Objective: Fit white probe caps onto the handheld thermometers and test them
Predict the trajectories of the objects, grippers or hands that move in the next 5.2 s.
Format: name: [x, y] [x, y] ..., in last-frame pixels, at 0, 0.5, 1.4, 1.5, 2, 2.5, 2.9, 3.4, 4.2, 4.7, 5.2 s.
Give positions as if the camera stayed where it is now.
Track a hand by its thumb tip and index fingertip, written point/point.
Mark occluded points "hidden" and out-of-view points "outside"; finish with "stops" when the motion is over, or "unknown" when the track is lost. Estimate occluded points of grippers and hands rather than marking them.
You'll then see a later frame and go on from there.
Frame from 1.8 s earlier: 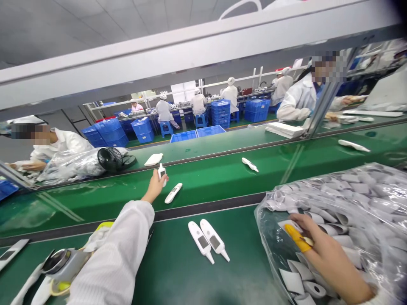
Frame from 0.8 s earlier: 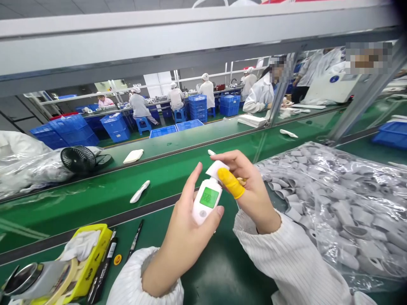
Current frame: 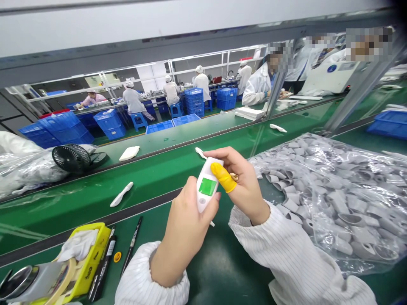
white handheld thermometer: [207, 187] [190, 174] [185, 186] [187, 187] [193, 186] [198, 184] [183, 180] [182, 175] [153, 179] stops
white handheld thermometer: [200, 152] [200, 152] [200, 152] [200, 152] [200, 152] [200, 152] [200, 152] [200, 152] [139, 169] [144, 156] [164, 170]
white probe cap: [213, 166] [192, 156] [191, 160] [194, 162] [194, 161] [199, 164] [179, 156] [178, 156] [156, 172] stops
white probe cap: hidden hidden hidden hidden hidden hidden hidden hidden [262, 195] [249, 182] [222, 155]
small wooden-handled pry tool: [233, 176] [221, 179] [203, 184] [206, 180] [227, 198] [219, 177] [250, 180] [259, 187] [270, 196] [260, 189] [239, 176]
left hand: [217, 191]/[204, 197] [201, 177]/[193, 180] [186, 173]/[195, 170] [187, 175]/[195, 173] [198, 190]/[193, 158] [204, 195]/[197, 156] [191, 189]/[184, 154] [188, 179]/[178, 150] [149, 171]/[142, 170] [140, 153]/[139, 153] [170, 167]/[172, 155]
right hand: [209, 165]/[203, 158] [207, 166]/[210, 156] [197, 183]/[205, 193] [198, 182]/[198, 185] [206, 185]/[202, 186] [186, 192]/[203, 180] [243, 184]/[236, 181] [268, 203]/[259, 199] [267, 197]/[260, 192] unknown

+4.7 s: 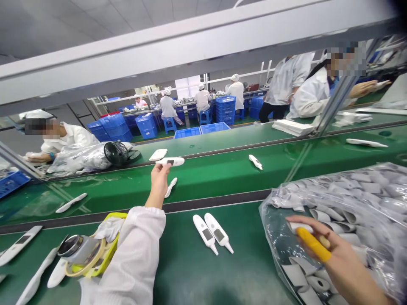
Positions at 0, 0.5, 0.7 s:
white handheld thermometer: [170, 162] [192, 187] [206, 199]
white probe cap: [285, 215] [255, 182] [244, 180]
small wooden-handled pry tool: [301, 229] [276, 211] [287, 194]
left hand: [167, 159]/[167, 158] [196, 184]/[199, 170] [212, 202]/[210, 174]

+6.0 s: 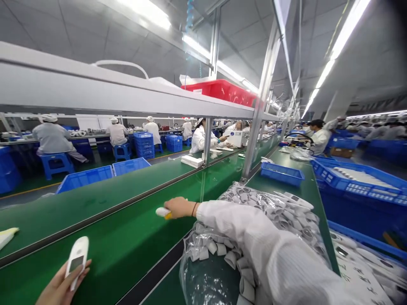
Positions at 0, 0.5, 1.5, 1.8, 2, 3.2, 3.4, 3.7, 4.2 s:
white handheld thermometer: [77, 262] [53, 270] hidden hidden hidden hidden hidden hidden outside
white handheld thermometer: [163, 212] outside outside stops
left hand: [86, 263]/[79, 258] [47, 280]/[33, 282] unknown
right hand: [168, 220]/[168, 213] outside/[157, 298] [211, 254]/[211, 240] [210, 259]/[209, 244] [208, 266]/[205, 250] unknown

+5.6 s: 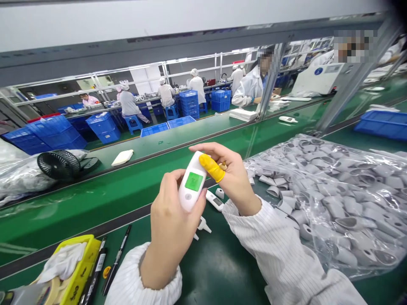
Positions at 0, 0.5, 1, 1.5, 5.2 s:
white handheld thermometer: [193, 182] [175, 178] [173, 177] [181, 189] hidden
white probe cap: [199, 161] [172, 153] [173, 155] [191, 164] hidden
small wooden-handled pry tool: [223, 166] [194, 168] [188, 174] [204, 187] hidden
left hand: [201, 189]/[187, 174] [178, 174]/[171, 157] [174, 171]/[169, 151] [183, 185]/[191, 158] unknown
right hand: [197, 157]/[193, 150] [197, 170]/[198, 178] [192, 175]/[195, 182] [188, 181]/[178, 184] [130, 188]/[124, 188]

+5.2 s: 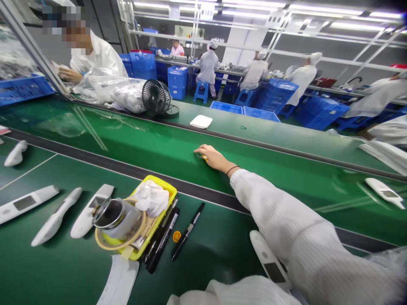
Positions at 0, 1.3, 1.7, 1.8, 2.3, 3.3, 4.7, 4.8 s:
white handheld thermometer: hidden hidden hidden outside [274, 166] [190, 160] stops
white handheld thermometer: [384, 192] [384, 192] [384, 192] [384, 192] [384, 192] [314, 177] hidden hidden
white probe cap: hidden hidden outside outside [288, 143] [195, 154] stops
small wooden-handled pry tool: hidden [202, 180] [214, 196] [212, 206] hidden hidden hidden hidden
right hand: [201, 157]/[195, 154] [190, 183]/[187, 182] [203, 208]/[190, 204] [202, 212]/[189, 211] [335, 187]/[314, 197] [398, 304]/[364, 278] unknown

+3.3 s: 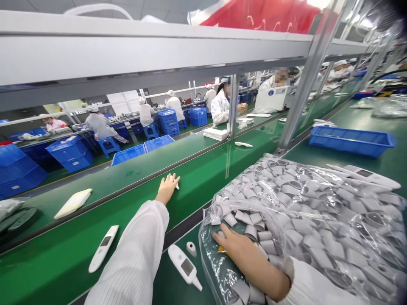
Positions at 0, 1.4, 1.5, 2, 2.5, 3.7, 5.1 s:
white probe cap: hidden hidden hidden hidden outside outside [82, 297]

